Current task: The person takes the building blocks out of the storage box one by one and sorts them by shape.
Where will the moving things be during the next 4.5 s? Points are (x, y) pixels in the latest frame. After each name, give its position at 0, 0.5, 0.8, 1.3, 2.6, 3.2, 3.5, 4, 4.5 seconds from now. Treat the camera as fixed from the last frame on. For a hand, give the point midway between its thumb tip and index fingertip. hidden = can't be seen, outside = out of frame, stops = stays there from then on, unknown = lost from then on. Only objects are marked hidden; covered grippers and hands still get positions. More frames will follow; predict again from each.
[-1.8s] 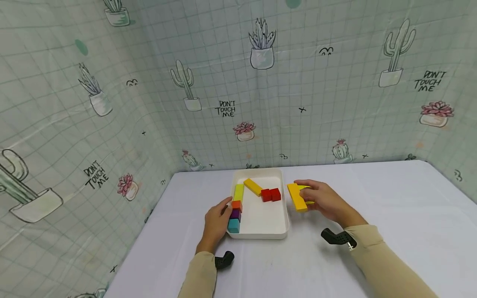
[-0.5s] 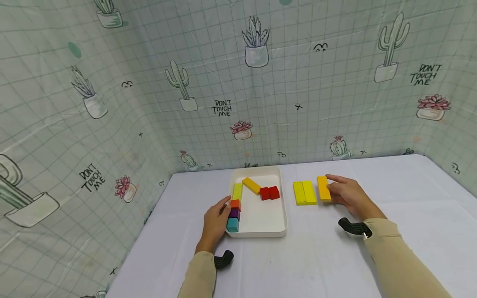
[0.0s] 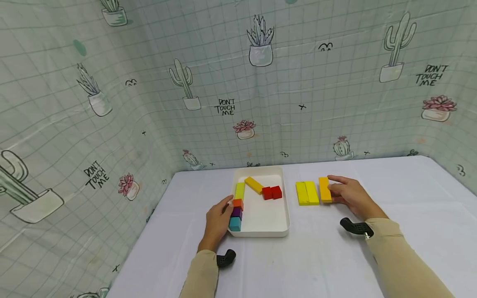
right hand: (328, 180) (323, 182) (322, 184) (324, 184) (280, 175) (264, 174) (259, 173) (257, 177) (257, 180)

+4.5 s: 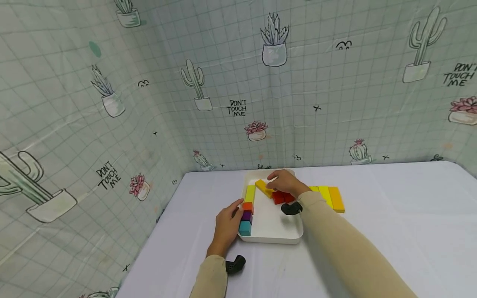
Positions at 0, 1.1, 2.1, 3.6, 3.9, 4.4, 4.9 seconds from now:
golden yellow rectangular block: (265, 188) (263, 186) (262, 184) (279, 181) (280, 181) (288, 182) (301, 183)
right hand: (268, 183) (268, 191) (266, 183) (281, 175) (283, 174) (291, 174) (305, 175)

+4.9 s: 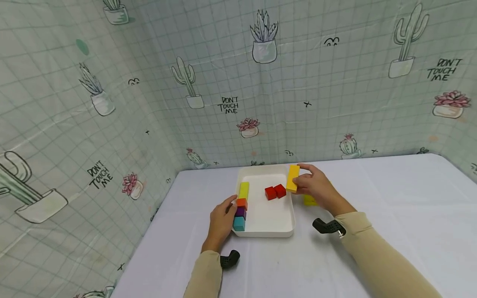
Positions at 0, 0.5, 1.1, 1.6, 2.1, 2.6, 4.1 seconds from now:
golden yellow rectangular block: (293, 178) (309, 178) (318, 177) (330, 180) (337, 185) (341, 189) (339, 193)
right hand: (297, 171) (312, 171) (322, 170) (333, 172) (338, 176) (342, 180) (339, 187)

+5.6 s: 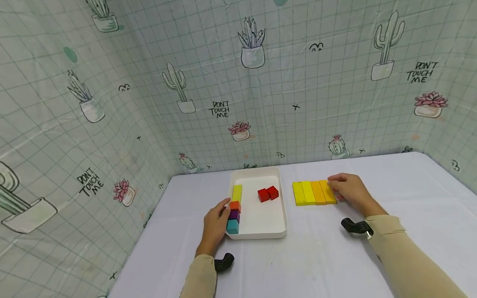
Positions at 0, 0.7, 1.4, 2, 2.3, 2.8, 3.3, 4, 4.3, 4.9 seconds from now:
right hand: (327, 180) (287, 177) (257, 181) (246, 183) (242, 185) stops

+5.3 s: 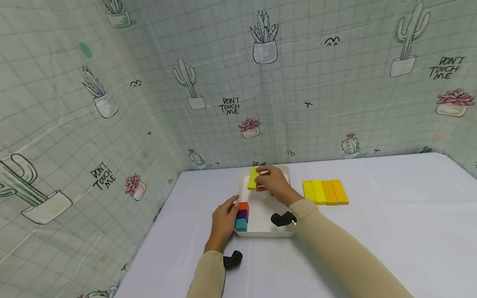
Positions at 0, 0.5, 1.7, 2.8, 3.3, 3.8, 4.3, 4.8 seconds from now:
lime yellow rectangular block: (253, 178) (265, 177) (293, 176) (323, 175) (330, 177) (344, 181) (351, 188) (351, 191)
right hand: (257, 175) (268, 173) (295, 172) (324, 171) (331, 172) (344, 175) (352, 183) (352, 184)

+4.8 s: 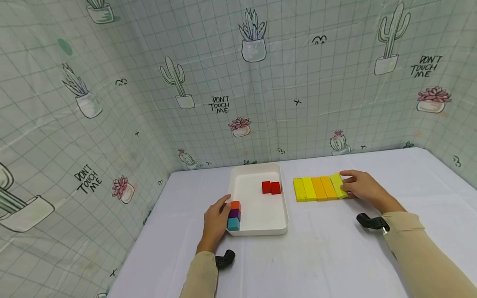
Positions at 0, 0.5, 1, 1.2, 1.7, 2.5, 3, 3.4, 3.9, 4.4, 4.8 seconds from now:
right hand: (340, 180) (341, 181) (342, 181) (341, 181) (342, 178) (303, 171) (282, 174) (275, 177) (273, 182) (273, 185) (274, 186)

